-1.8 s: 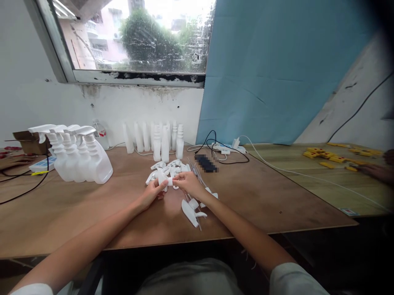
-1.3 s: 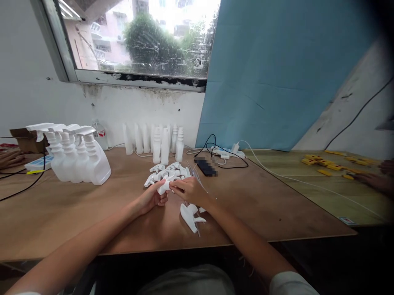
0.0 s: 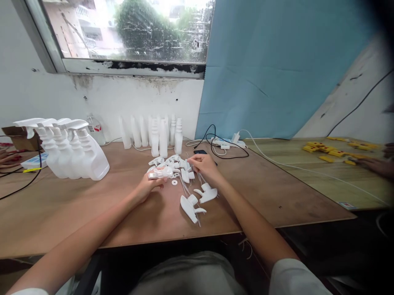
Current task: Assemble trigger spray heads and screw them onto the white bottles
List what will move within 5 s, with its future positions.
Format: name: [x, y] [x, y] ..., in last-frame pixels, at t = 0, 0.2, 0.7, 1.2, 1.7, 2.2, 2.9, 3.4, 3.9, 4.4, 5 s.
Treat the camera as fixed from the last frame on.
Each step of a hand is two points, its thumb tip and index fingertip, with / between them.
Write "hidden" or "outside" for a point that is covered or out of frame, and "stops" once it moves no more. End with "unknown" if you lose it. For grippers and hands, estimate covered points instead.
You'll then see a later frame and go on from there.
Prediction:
white trigger spray head: [160, 174] [161, 175] [161, 176] [161, 175] [161, 176] [162, 178] [162, 178] [164, 179] [165, 181] stops
thin translucent dip tube: hidden hidden hidden hidden [195, 179] [192, 154] [192, 151] [211, 166] [209, 168] [196, 203] [195, 208]
left hand: [168, 178]/[167, 172] [168, 181]/[166, 171] [168, 182]/[166, 172] [167, 181]/[166, 172] [168, 182]/[166, 172] [168, 183]/[166, 173] [168, 185]/[168, 174] [168, 186]/[169, 176] [168, 188]/[169, 179] [169, 188]/[170, 179] [172, 189]/[170, 182]
right hand: [189, 160]/[189, 164] [203, 167]/[203, 170] [196, 167]/[197, 171] [188, 192]/[192, 192] [192, 177]/[197, 181] [189, 162]/[192, 163] [181, 173]/[182, 173] [178, 173]/[179, 176] [176, 176]/[177, 179] [174, 180]/[174, 181] [174, 182]/[172, 181]

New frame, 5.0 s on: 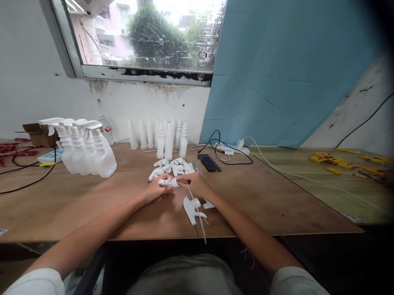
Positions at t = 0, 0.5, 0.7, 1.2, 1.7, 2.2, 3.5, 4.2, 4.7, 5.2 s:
thin translucent dip tube: [198, 210] [206, 199] [205, 211] [201, 195] [204, 194] [197, 169] [197, 171] [195, 172] [202, 165] [200, 166]
right hand: [178, 183]/[176, 182] [178, 184]/[179, 185] [181, 185]/[180, 186] [181, 189]/[182, 190] [180, 181]/[179, 180] [182, 174]/[180, 176] [181, 177]/[180, 179] [180, 178]/[181, 182] [179, 179]/[180, 182] [178, 176]/[179, 178]

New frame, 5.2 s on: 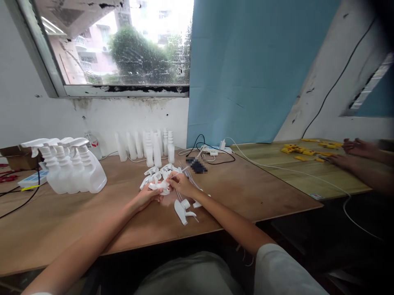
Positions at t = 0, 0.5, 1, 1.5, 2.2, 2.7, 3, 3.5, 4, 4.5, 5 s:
white trigger spray head: [159, 187] [158, 185] [158, 184] [166, 185] [176, 174] [210, 137] [216, 136] [214, 138] [189, 149] [185, 151] [169, 145]
thin translucent dip tube: [185, 169] [177, 157] [175, 153] [177, 154] [189, 146] [183, 144] [181, 154] [182, 155] [177, 160] hidden hidden
white plastic bottle: [149, 150] [149, 150] [149, 150] [149, 150] [149, 149] [135, 154] [137, 162] [142, 164] [155, 169] [162, 172] [163, 182]
left hand: [164, 190]/[165, 186] [162, 189]/[162, 185] [160, 184]/[161, 182] [153, 179]/[162, 175] [153, 159]/[147, 156] [135, 166]/[129, 160] [134, 170]/[130, 163] [140, 171]/[135, 164] [147, 177]/[147, 168] [155, 183]/[155, 173] [164, 190]/[158, 178]
right hand: [166, 181]/[168, 183] [168, 180]/[166, 181] [170, 185]/[162, 179] [173, 183]/[163, 178] [183, 175]/[174, 166] [203, 144]/[201, 140] [214, 139]/[207, 140] [213, 141]/[205, 142] [185, 156]/[181, 153] [182, 159]/[176, 155] [171, 152]/[165, 153]

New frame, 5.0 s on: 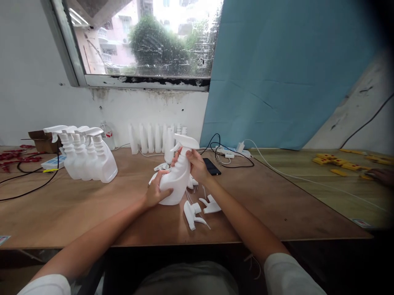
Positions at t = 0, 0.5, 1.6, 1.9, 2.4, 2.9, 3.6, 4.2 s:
white trigger spray head: [186, 143] [175, 144] [174, 150] [174, 150] [174, 149] [172, 148] [129, 144] [107, 133]
white plastic bottle: [175, 181] [172, 184] [172, 187] [172, 187] [172, 187] [172, 187] [134, 176] [116, 163]
left hand: [175, 190]/[169, 176] [153, 137]/[163, 127] [174, 144]/[180, 145] [174, 145]/[179, 145] [174, 145]/[180, 145] [167, 147]/[170, 126] [134, 184]/[128, 176] [124, 169]/[111, 164]
right hand: [187, 151]/[180, 151] [177, 156]/[171, 155] [169, 161]/[171, 151] [169, 161]/[170, 152] [174, 158]/[169, 159] [172, 158]/[169, 154] [171, 168]/[167, 159] [210, 173]/[208, 172]

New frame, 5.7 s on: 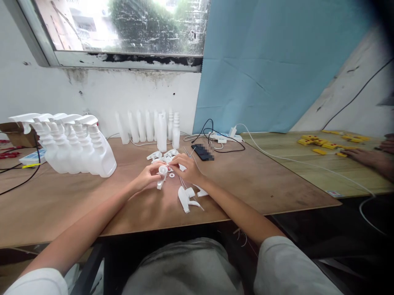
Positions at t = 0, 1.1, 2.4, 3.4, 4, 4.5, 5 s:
white trigger spray head: [162, 176] [165, 185] [161, 186] [161, 182] stops
left hand: [165, 177]/[169, 171] [167, 188]/[171, 185] [165, 188]/[173, 180] [162, 186]/[170, 182] [162, 185]/[168, 182] [163, 182]/[167, 178] [159, 184]/[167, 181]
right hand: [171, 166]/[170, 168] [173, 179]/[171, 183] [166, 179]/[167, 183] [172, 176]/[166, 180] [172, 178]/[168, 183] [171, 175]/[162, 178] [173, 177]/[161, 180]

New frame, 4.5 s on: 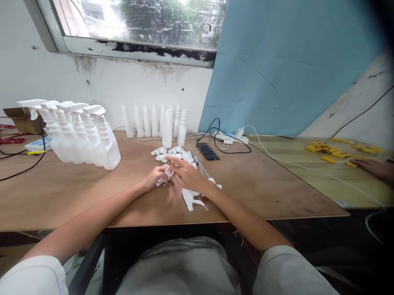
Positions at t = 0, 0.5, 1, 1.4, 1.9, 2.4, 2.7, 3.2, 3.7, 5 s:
thin translucent dip tube: hidden hidden hidden hidden [207, 140] [207, 141] [207, 141] [207, 141] [202, 144] [185, 144]
right hand: [177, 173]/[168, 174] [179, 175]/[166, 176] [185, 164]/[177, 165] [185, 175]/[184, 178] [197, 147]/[197, 146] [202, 146]/[202, 144] [201, 146]/[201, 145] [200, 146]/[201, 146] [182, 162]/[181, 160] [168, 173]/[167, 172]

